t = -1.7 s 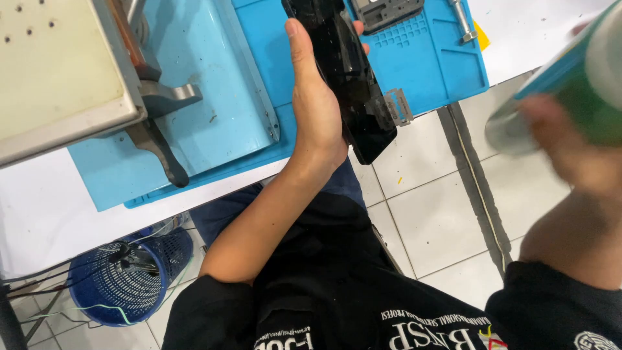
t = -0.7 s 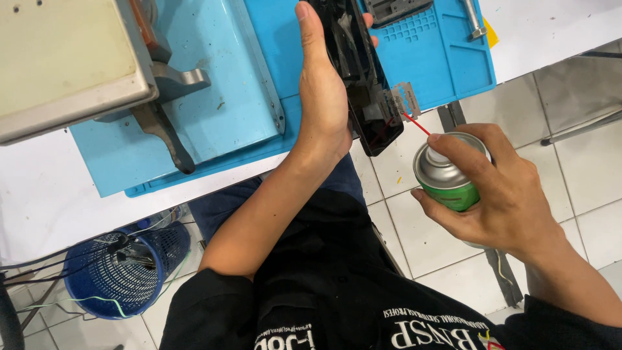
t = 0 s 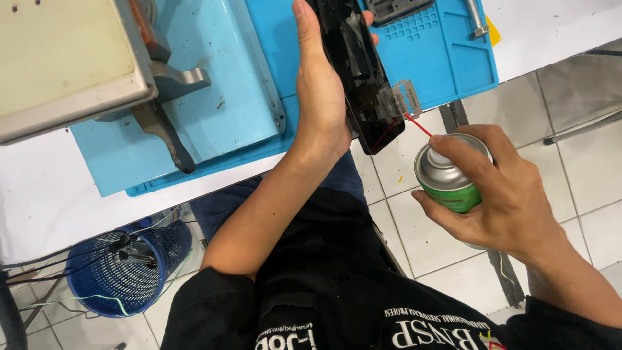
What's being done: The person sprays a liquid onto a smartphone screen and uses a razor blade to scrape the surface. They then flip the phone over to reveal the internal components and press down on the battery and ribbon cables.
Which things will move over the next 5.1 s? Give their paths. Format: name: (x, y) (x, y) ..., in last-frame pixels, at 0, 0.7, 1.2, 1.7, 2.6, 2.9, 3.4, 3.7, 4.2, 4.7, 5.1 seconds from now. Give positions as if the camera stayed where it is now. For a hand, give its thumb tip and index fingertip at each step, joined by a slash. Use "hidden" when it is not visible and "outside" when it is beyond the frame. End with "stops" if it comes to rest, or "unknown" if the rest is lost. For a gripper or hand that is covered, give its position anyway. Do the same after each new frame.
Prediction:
black smartphone with cracked screen: (357, 64) (350, 63) (349, 53) (344, 59) (334, 65) (331, 66) stops
green spray can with red straw: (458, 188) (469, 185) hidden hidden (557, 31) stops
double-edge razor blade: (408, 99) (408, 97) (412, 95) (409, 89) (399, 92) stops
left hand: (296, 12)/(369, 14) (288, 5)/(362, 12) (282, 1)/(361, 6) (272, 7)/(358, 6) (270, 39)/(351, 20) (271, 46)/(272, 41) (265, 38)/(346, 21) (266, 38)/(346, 19) (264, 38)/(344, 20) (265, 37)/(344, 20) (266, 39)/(344, 14)
right hand: (418, 194)/(437, 144) (431, 195)/(479, 120) unknown

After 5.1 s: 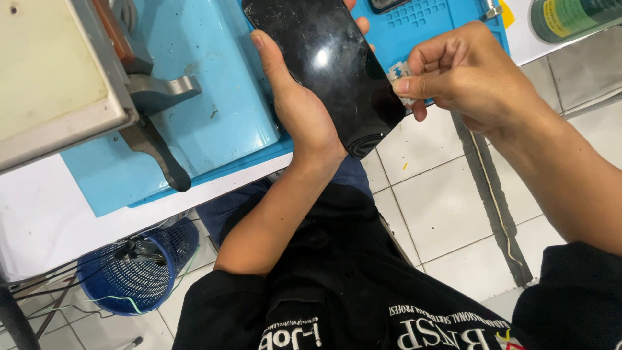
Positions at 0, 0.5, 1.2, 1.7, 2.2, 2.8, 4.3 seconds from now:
left hand: (257, 37)/(342, 4) (257, 38)/(341, 4) (256, 35)/(339, 3) (255, 36)/(337, 3) (255, 38)/outside (253, 37)/outside (256, 38)/(334, 16)

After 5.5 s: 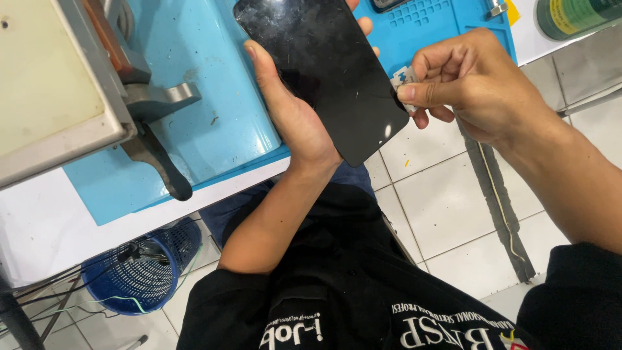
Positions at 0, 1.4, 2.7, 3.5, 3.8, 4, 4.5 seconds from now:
right hand: (395, 98)/(418, 104) (392, 97)/(425, 110) (398, 99)/(426, 102) (397, 100)/(427, 105) (397, 100)/(428, 106) stops

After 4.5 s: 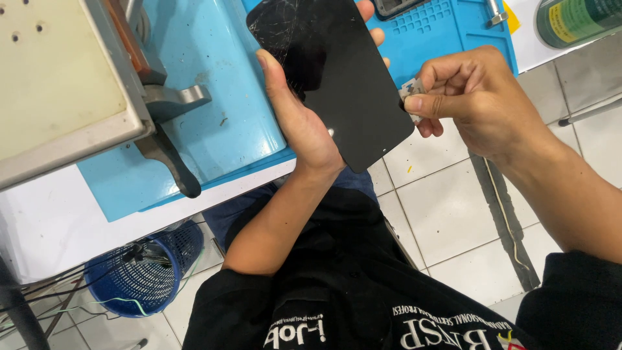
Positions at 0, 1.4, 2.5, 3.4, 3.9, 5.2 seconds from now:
black smartphone with cracked screen: (331, 75) (325, 75) (328, 77) (359, 105) (367, 148) (376, 150)
double-edge razor blade: (413, 97) (396, 75) (400, 72) (470, 80) (429, 95) (417, 102)
left hand: (264, 54)/(362, 16) (260, 61)/(359, 20) (263, 62)/(361, 22) (296, 76)/(382, 40) (311, 137)/(354, 112) (342, 174)/(382, 104)
right hand: (402, 106)/(434, 112) (397, 71)/(419, 99) (387, 72)/(411, 90) (452, 78)/(461, 87) (423, 93)/(438, 107) (418, 99)/(429, 114)

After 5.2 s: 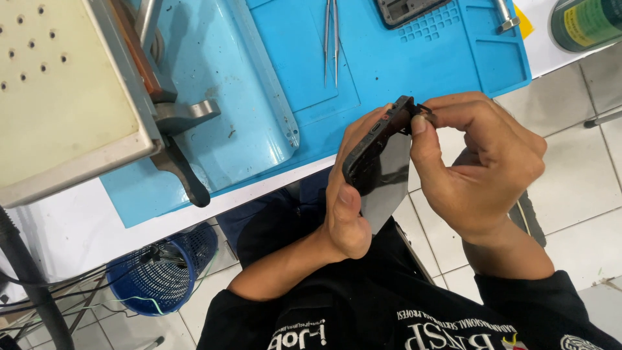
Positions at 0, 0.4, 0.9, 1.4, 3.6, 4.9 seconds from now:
black smartphone with cracked screen: (379, 163) (378, 163) (383, 165) (381, 148) (358, 152) (359, 151)
green spray can with red straw: (595, 19) (595, 19) (595, 19) (595, 19) hidden (477, 204)
double-edge razor blade: (422, 115) (425, 118) (426, 117) (423, 99) (397, 98) (398, 100)
left hand: (345, 187)/(385, 117) (342, 182)/(387, 111) (348, 189)/(390, 117) (353, 163)/(385, 92) (327, 101)/(367, 87) (329, 101)/(357, 84)
right hand: (422, 111)/(434, 126) (424, 114)/(432, 129) (422, 111)/(432, 126) (412, 103)/(428, 110) unknown

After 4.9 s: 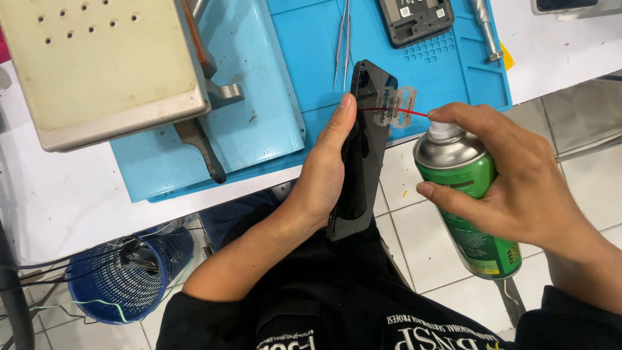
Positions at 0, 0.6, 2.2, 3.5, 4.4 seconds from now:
black smartphone with cracked screen: (364, 151) (362, 148) (371, 151) (383, 150) (391, 148)
green spray can with red straw: (469, 202) (477, 199) (580, 56) stops
double-edge razor blade: (404, 107) (404, 106) (410, 93) (416, 97) (419, 101)
left hand: (346, 99)/(365, 92) (343, 93)/(382, 90) (333, 102)/(351, 98) (364, 125)/(370, 94) (376, 125)/(402, 95)
right hand: (423, 187)/(436, 117) (437, 187)/(456, 106) (536, 111)/(560, 87) (404, 94)/(415, 104) (407, 93)/(420, 105)

